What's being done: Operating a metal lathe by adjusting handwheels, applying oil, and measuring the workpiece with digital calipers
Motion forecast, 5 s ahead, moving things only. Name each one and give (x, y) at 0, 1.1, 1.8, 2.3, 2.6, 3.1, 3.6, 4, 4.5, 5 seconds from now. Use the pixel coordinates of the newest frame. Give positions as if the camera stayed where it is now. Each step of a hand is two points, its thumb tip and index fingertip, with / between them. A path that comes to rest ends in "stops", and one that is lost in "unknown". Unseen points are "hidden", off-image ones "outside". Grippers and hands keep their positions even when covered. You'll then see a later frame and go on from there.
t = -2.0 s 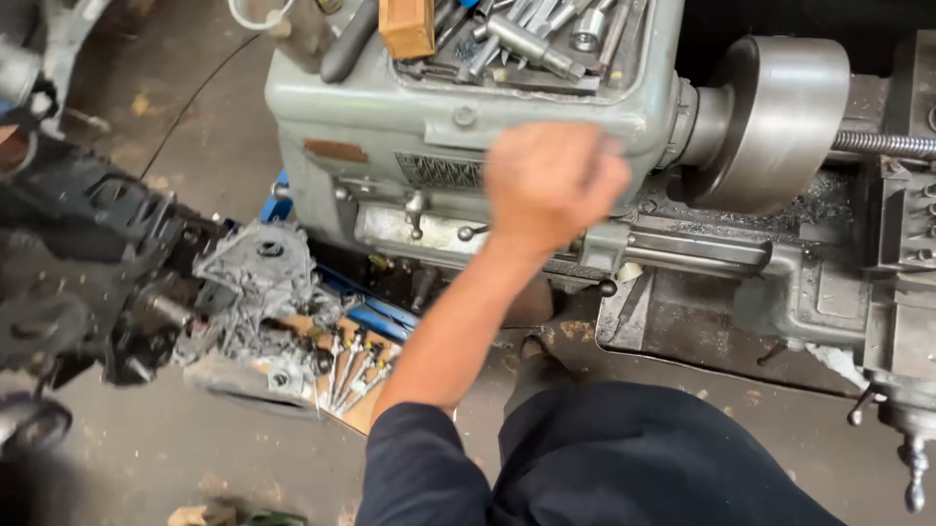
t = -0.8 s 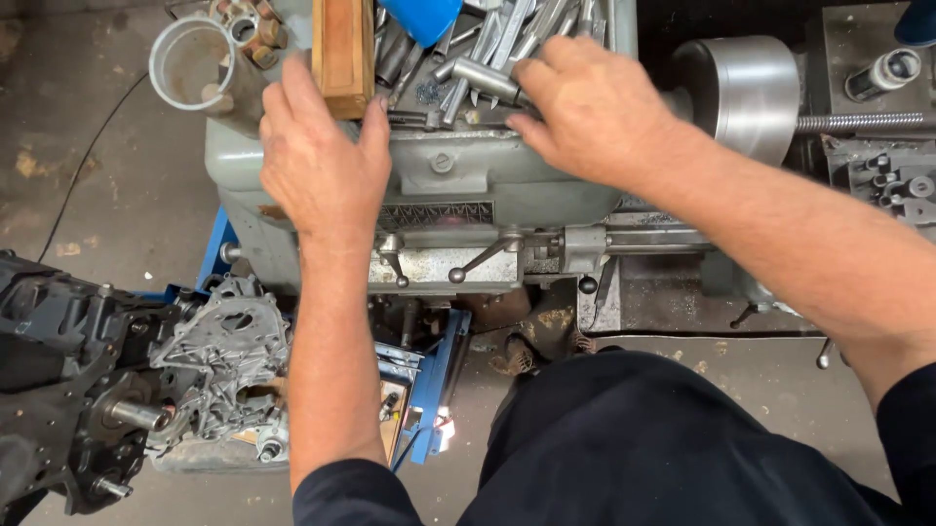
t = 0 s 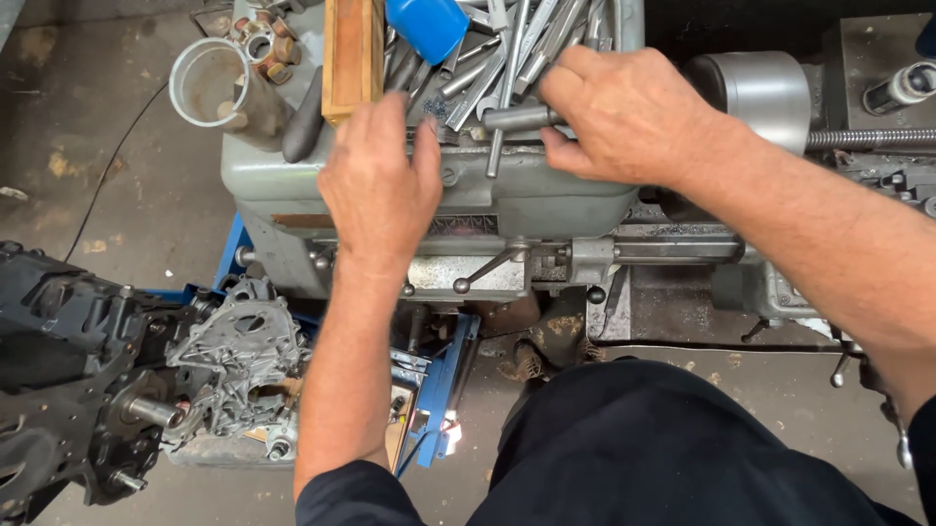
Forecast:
blue oil can: (427, 23) hidden (221, 232) (488, 230) (586, 272) (636, 300) (674, 301) stops
T-handle chuck key: (524, 118) (525, 137) (513, 124) (536, 122) stops
right hand: (540, 129)/(569, 103) (555, 157)/(568, 123) (530, 175)/(533, 120) (477, 283)/(472, 190) (565, 322)/(573, 227) (613, 344)/(627, 263) (646, 339)/(671, 259) stops

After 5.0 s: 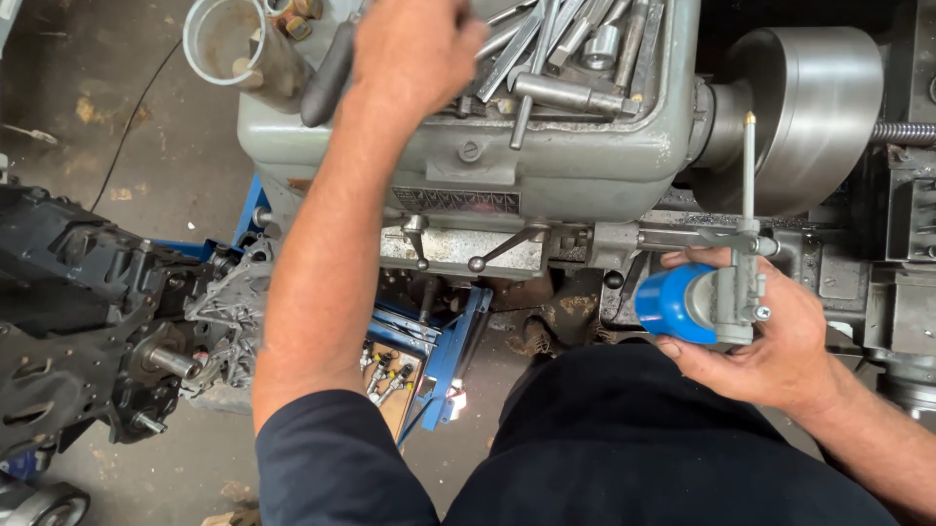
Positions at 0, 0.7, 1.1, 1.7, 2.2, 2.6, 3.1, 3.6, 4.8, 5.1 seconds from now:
blue oil can: (695, 304) (705, 304) (708, 314) (722, 315) (718, 326) (742, 324) (729, 311) (737, 311) (536, 32) (520, 28)
T-handle chuck key: (565, 95) (565, 95) (565, 95) (468, 84) (447, 65) (447, 65) (447, 65) hidden hidden hidden
chrome socket: (601, 47) (601, 47) (601, 47) (601, 47) (548, 50) (501, 53) (463, 48) stops
open-end steel wrench: (509, 58) (443, 0) (437, 20) stops
left hand: (486, 26)/(465, 42) (447, 20)/(426, 0) (515, 109)/(496, 122) (438, 87)/(403, 108) (606, 66)/(596, 40) (506, 67)/(487, 38) (552, 84)/(563, 88) (473, 29)/(494, 4) (422, 278)/(414, 262) (452, 315)/(448, 305)
right hand: (661, 338)/(700, 259) (668, 341)/(708, 261) (667, 350)/(714, 265) (676, 352)/(726, 266) (675, 365)/(724, 281) (699, 357)/(756, 278) (685, 346)/(738, 268) (691, 348)/(744, 268) (502, 79)/(554, 15) (490, 81)/outside

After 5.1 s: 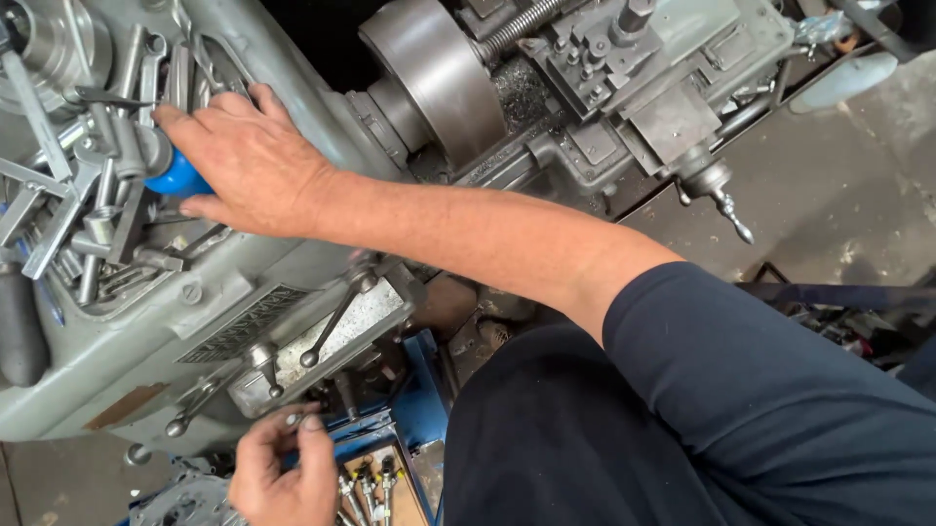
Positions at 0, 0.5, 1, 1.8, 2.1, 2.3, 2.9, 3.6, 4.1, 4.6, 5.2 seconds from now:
blue oil can: (164, 164) (190, 183) stops
thin metal hex key: hidden hidden hidden (690, 216) (713, 214) (695, 219) (686, 238) stops
left hand: (309, 420)/(298, 416) (395, 384)/(388, 369) (533, 304)/(535, 288) (413, 143)/(406, 139) unknown
right hand: (185, 216)/(161, 110) (430, 345)/(399, 300) (885, 370)/(840, 316) (712, 212)/(708, 211) (730, 215)/(716, 206) (713, 226)/(695, 219) (701, 245)/(691, 246) stops

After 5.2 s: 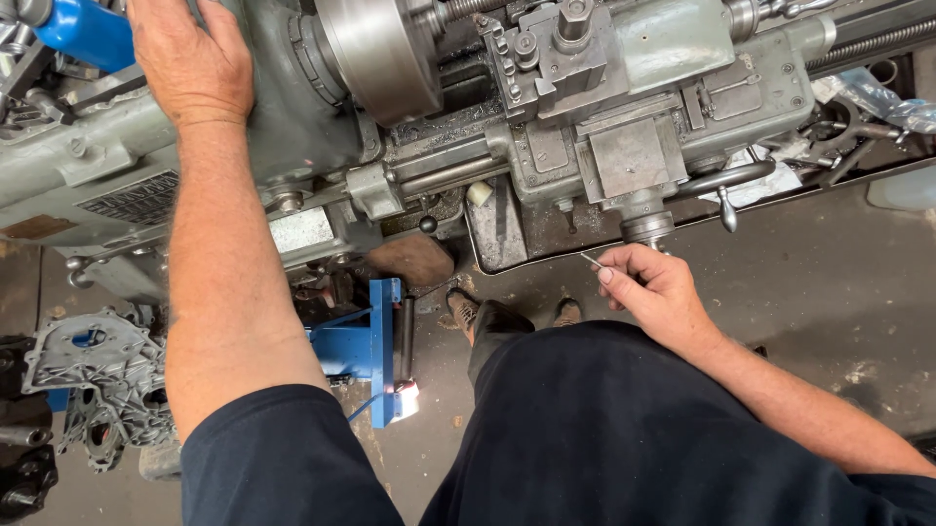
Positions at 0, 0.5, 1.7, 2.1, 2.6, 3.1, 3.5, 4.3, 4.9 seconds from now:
left hand: outside outside outside outside outside outside outside outside/(195, 0) outside/(196, 4)

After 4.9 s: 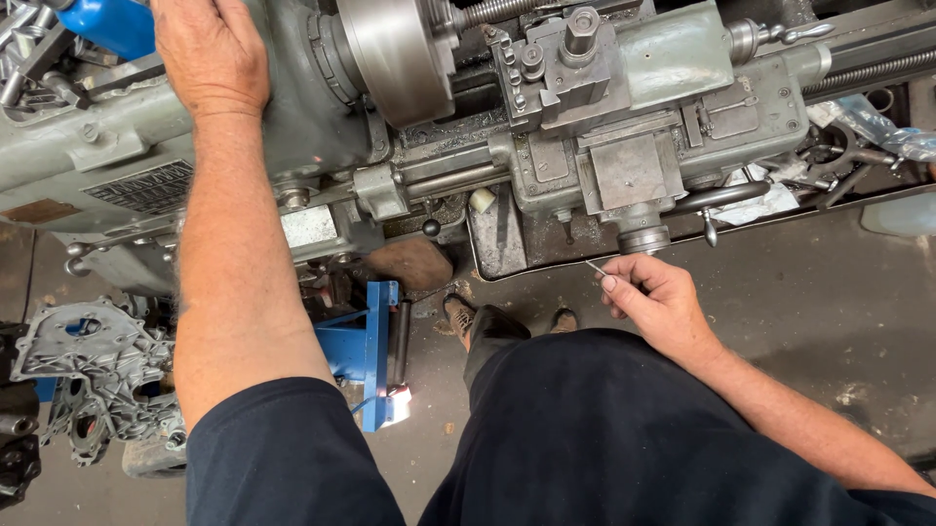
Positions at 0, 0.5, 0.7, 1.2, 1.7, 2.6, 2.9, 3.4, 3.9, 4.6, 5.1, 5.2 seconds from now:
thin metal hex key: (598, 269) (598, 269) (597, 268) (598, 269) (598, 270) (599, 269) (599, 267) (601, 267) (618, 259) (816, 249) (748, 179) (750, 176)
left hand: outside/(213, 2) outside/(213, 6) outside/(212, 5) outside outside outside outside outside outside (409, 230)/(418, 233) (582, 260)/(573, 257) (592, 254)/(582, 243)
right hand: (606, 281)/(601, 283) (606, 280)/(601, 281) (607, 281)/(601, 282) (606, 281)/(601, 285) (605, 283)/(600, 285) (606, 281)/(602, 283) (608, 280)/(602, 280) (610, 278)/(604, 278) (621, 273)/(614, 262) (815, 256)/(814, 213) (737, 208)/(737, 206) (738, 212)/(736, 210)

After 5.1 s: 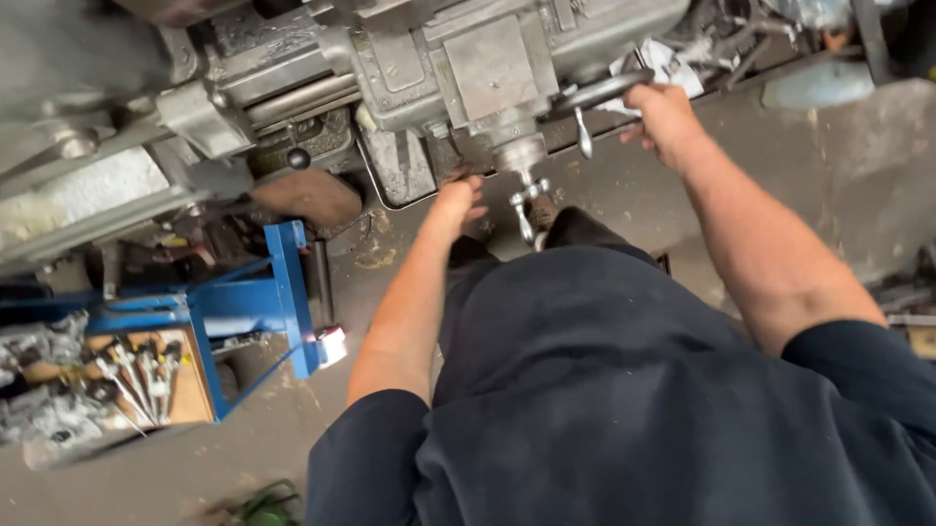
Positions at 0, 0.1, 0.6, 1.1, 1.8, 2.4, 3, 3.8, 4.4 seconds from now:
lathe lever with black ball knob: (298, 158) (298, 158) (298, 158) (298, 158) (316, 160) (323, 168) (305, 153) (322, 163) (322, 163)
left hand: (480, 179)/(473, 175) (488, 170)/(479, 158) (486, 181)/(493, 176) (432, 190)/(435, 188) (342, 184)/(325, 163) (332, 173)/(312, 174) (324, 166)/(317, 166) (379, 198)/(367, 184) (456, 215)/(453, 203)
right hand: (630, 102)/(632, 100) (631, 107)/(632, 104) (621, 75)/(642, 70) (616, 85)/(633, 70) (609, 91)/(632, 76) (604, 94)/(628, 74) (614, 90)/(640, 73) (630, 83)/(652, 59) (585, 179)/(593, 174)

